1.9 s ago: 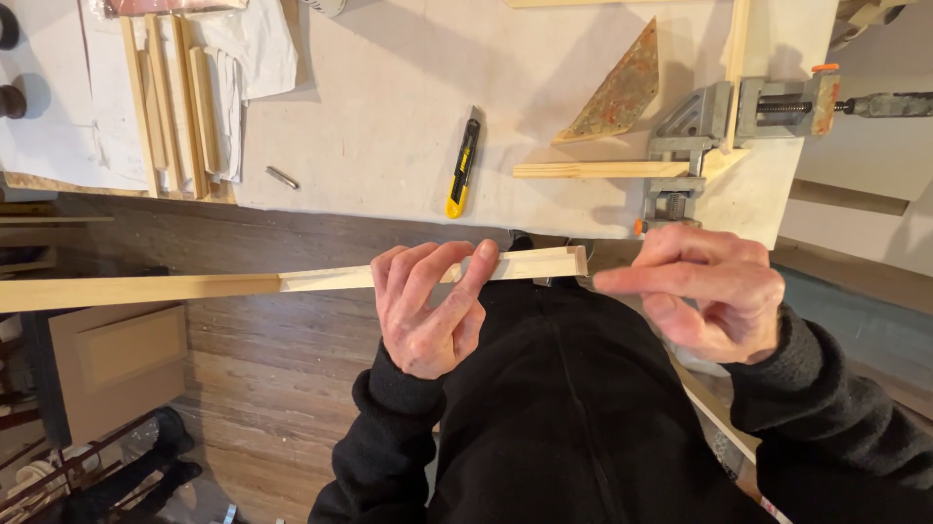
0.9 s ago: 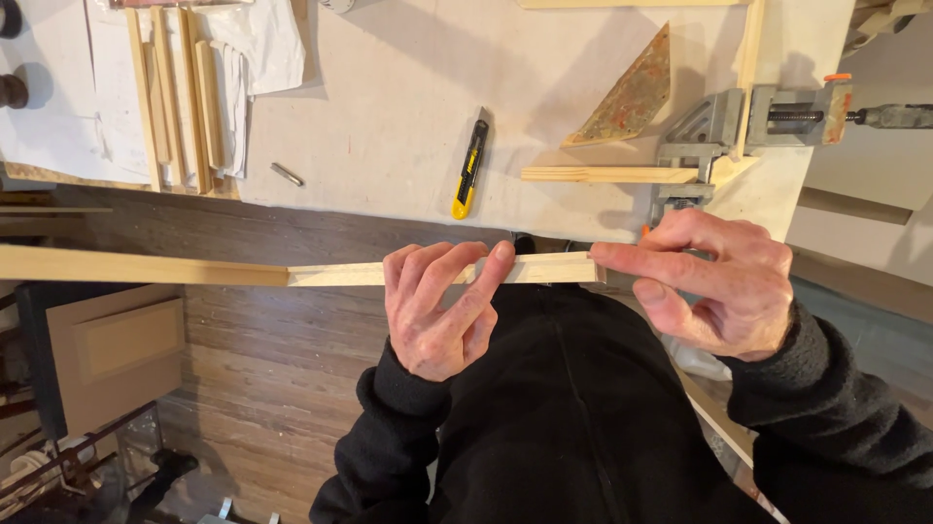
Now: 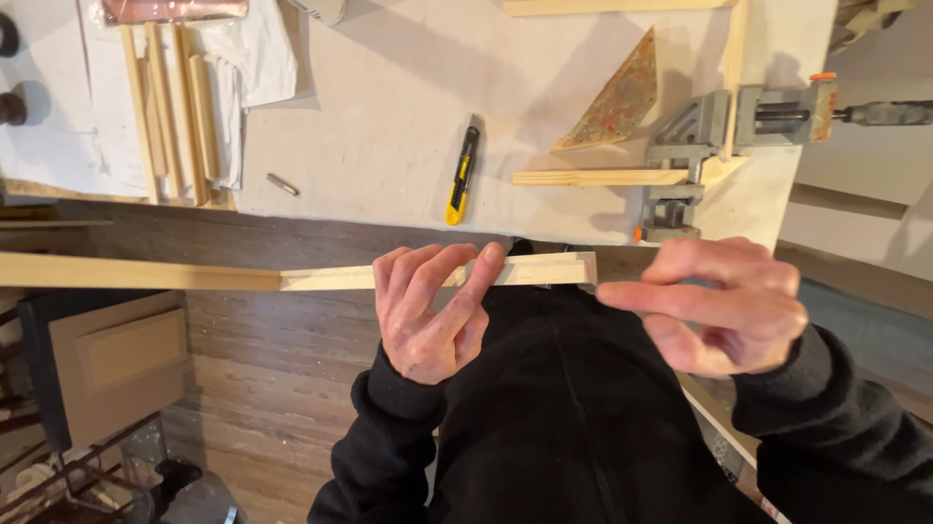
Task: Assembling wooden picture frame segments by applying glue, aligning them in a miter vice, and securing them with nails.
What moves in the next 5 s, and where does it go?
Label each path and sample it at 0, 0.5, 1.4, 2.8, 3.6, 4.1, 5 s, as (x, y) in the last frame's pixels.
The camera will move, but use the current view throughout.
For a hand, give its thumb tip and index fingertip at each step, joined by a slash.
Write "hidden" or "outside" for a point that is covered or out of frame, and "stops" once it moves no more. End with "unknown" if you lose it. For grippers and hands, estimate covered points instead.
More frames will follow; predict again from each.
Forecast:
L-shaped wooden frame half: (313, 278) (311, 280) (298, 317) (364, 312) (359, 310) (360, 311) (356, 318)
left hand: (469, 297)/(494, 246) (471, 294)/(498, 245) (100, 474)/(130, 487) (520, 301)/(578, 254) (519, 306)/(582, 257) (520, 308)/(581, 257) (516, 305)/(574, 255)
right hand: (641, 289)/(615, 280) (640, 296)/(611, 283) (634, 131)/(644, 38) (670, 271)/(656, 243) (681, 262)/(657, 239) (688, 301)/(666, 289) (679, 293)/(656, 260)

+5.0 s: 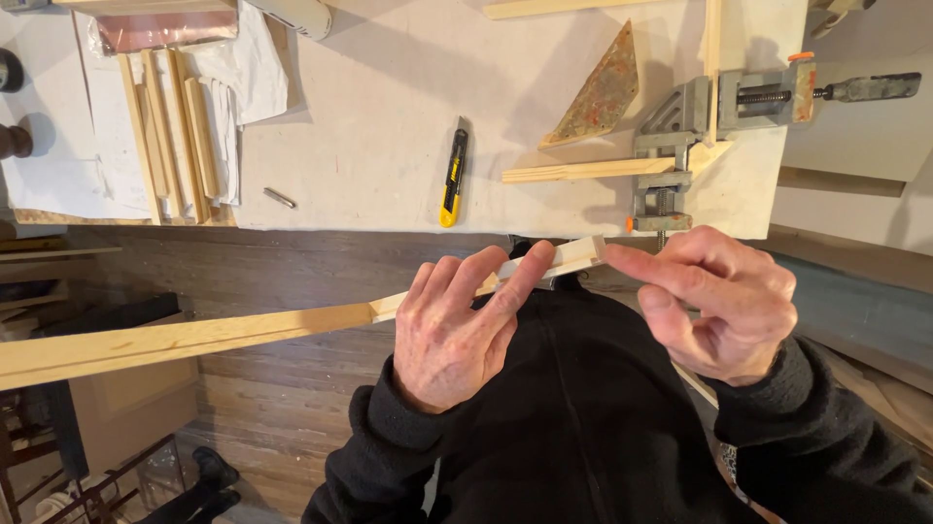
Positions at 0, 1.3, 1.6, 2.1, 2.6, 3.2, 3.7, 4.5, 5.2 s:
L-shaped wooden frame half: (338, 317) (338, 315) (338, 317) (338, 316) (348, 305) (401, 305) (602, 217) (507, 187) (525, 181)
left hand: (497, 299)/(544, 244) (499, 302)/(547, 247) (498, 301)/(546, 247) (501, 302)/(550, 247) (513, 302)/(557, 244) (543, 285)/(587, 250) (524, 128)/(576, 83) (460, 92)/(458, 77) (475, 102)/(467, 78)
right hand: (652, 276)/(625, 245) (644, 271)/(616, 244) (648, 268)/(625, 243) (646, 278)/(616, 249) (727, 290)/(706, 241) (721, 267)/(676, 250) (762, 286)/(831, 244) (593, 170)/(585, 131) (621, 215)/(611, 170)

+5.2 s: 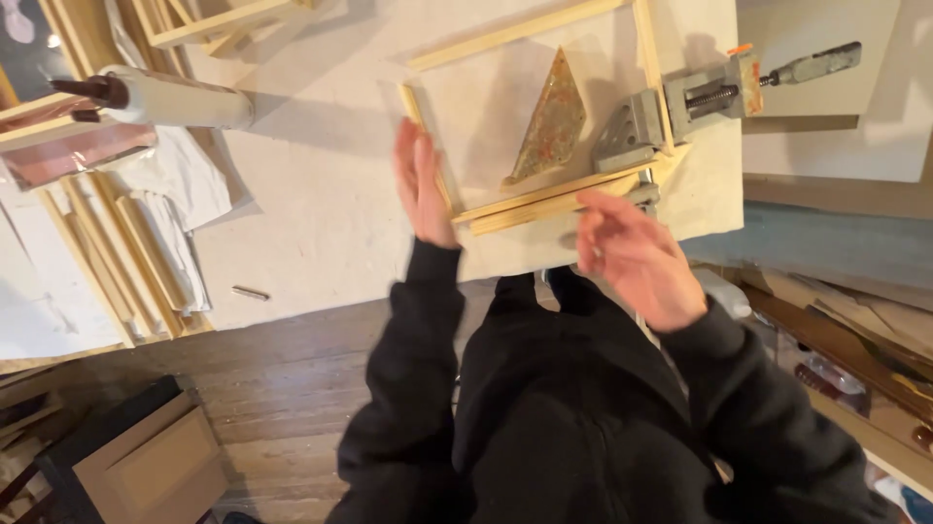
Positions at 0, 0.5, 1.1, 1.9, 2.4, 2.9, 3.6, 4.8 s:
L-shaped wooden frame half: (590, 9) (590, 9) (590, 9) (558, 17) (580, 2) outside (466, 30) (466, 30)
paint-stained triangular block: (551, 124) (551, 124) (551, 124) (560, 113) (633, 107) (629, 112) (625, 135) (619, 134)
left hand: (422, 150)/(407, 121) (554, 300)/(584, 177) (819, 258)/(836, 169) (542, 120)/(541, 85) (614, 108)/(617, 72) (613, 111)/(619, 76) (533, 212)/(552, 178) (572, 210)/(596, 182)
right hand: (599, 251)/(578, 205) (656, 376)/(618, 257) (852, 427)/(848, 314) (663, 68)/(674, 7) (660, 64)/outside (655, 61)/outside (640, 157)/(602, 105) (625, 148)/(615, 92)

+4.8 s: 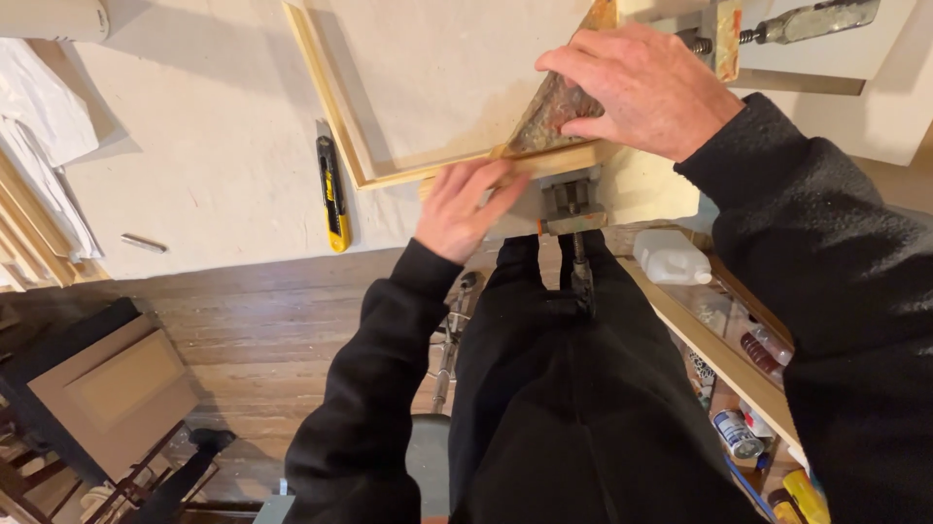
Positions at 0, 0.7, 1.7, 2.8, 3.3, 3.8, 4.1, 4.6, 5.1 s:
paint-stained triangular block: (558, 109) (574, 81) (570, 77) (584, 72) (593, 61) (581, 63) (587, 51) (585, 59) (585, 65)
dark vise screw handle: (822, 20) (822, 20) (822, 20) (822, 20) hidden hidden hidden (801, 42) (801, 53)
dark vise screw handle: (583, 287) (575, 280) (568, 297) (573, 285) stops
left hand: (498, 197)/(523, 170) (538, 182)/(553, 163) (537, 181)/(546, 169) (576, 181)/(591, 139) (600, 183)/(619, 117) (600, 170)/(616, 109) (601, 164)/(618, 109) (597, 167)/(617, 110) (596, 169)/(615, 117)
right hand: (563, 128)/(552, 56) (561, 299)/(588, 272) (587, 289)/(558, 293) (715, 139)/(694, 139) outside outside (741, 13)/outside (789, 53)/(775, 28) (796, 34)/(788, 69)

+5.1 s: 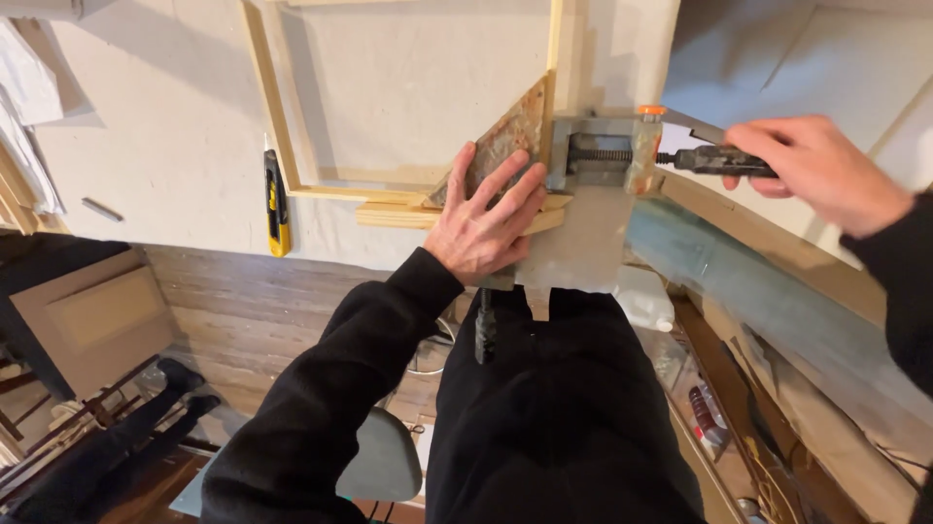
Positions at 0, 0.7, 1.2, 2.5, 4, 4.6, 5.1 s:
L-shaped wooden frame half: (343, 194) (343, 194) (343, 194) (343, 194) (273, 188) (271, 188) (279, 212)
paint-stained triangular block: (513, 138) (512, 133) (504, 133) (503, 143) (476, 164) (468, 169) (461, 174)
dark vise screw handle: (732, 162) (723, 153) (711, 153) (672, 179) hidden hidden hidden
dark vise screw handle: (484, 335) (484, 335) (484, 335) (493, 319) (500, 369) stops
left hand: (519, 233)/(538, 191) (519, 234)/(540, 190) (510, 232)/(532, 190) (495, 246)/(520, 212) (385, 231)/(402, 218) (382, 234)/(398, 218) (375, 241)/(392, 221)
right hand: (731, 142)/(723, 171) (727, 135)/(720, 170) (721, 136)/(717, 150) (482, 317)/(484, 315) (454, 273)/(506, 242) (447, 283)/(499, 255) (512, 265)/(536, 263)

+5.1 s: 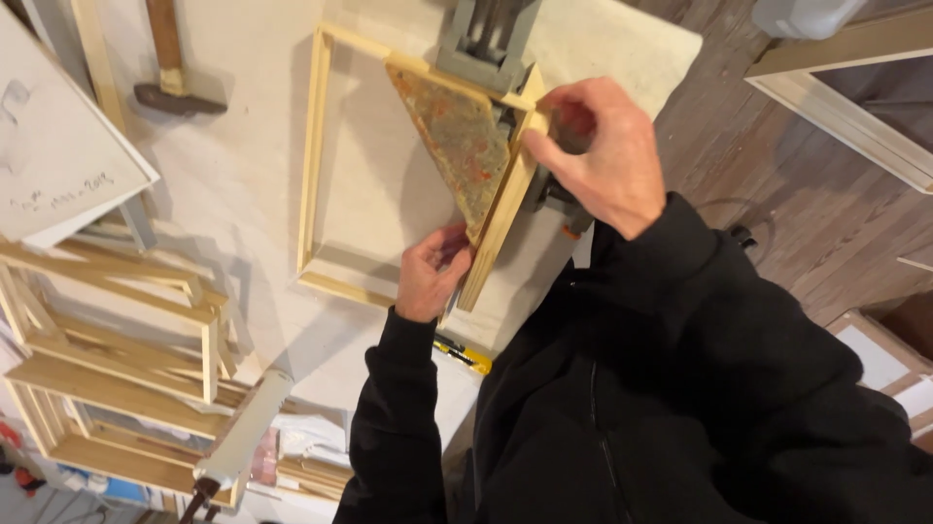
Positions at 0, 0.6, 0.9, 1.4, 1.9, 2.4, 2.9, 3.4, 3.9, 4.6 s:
L-shaped wooden frame half: (382, 301) (386, 301) (381, 307) (466, 307) stops
paint-stained triangular block: (458, 138) (453, 142) (450, 146) (410, 124) (402, 123) (421, 132) (419, 129) (410, 130) (414, 128) (426, 143)
dark vise screw handle: (657, 208) (657, 208) (657, 208) (657, 208) (657, 208) (657, 208) (657, 208) (657, 208) (645, 225) (629, 223)
left hand: (471, 249)/(472, 224) (469, 255)/(467, 230) (465, 257)/(458, 223) (503, 194)/(502, 137) (493, 204)/(497, 138) (491, 196)/(509, 142) (497, 192)/(504, 142) stops
right hand: (536, 130)/(556, 101) (539, 130)/(554, 115) (532, 132)/(546, 119) (516, 146)/(532, 133) (507, 150)/(523, 134) (523, 143)/(523, 125) (552, 144)/(563, 122) (663, 189)/(658, 186) (657, 210)/(630, 226) (609, 234)/(633, 217)

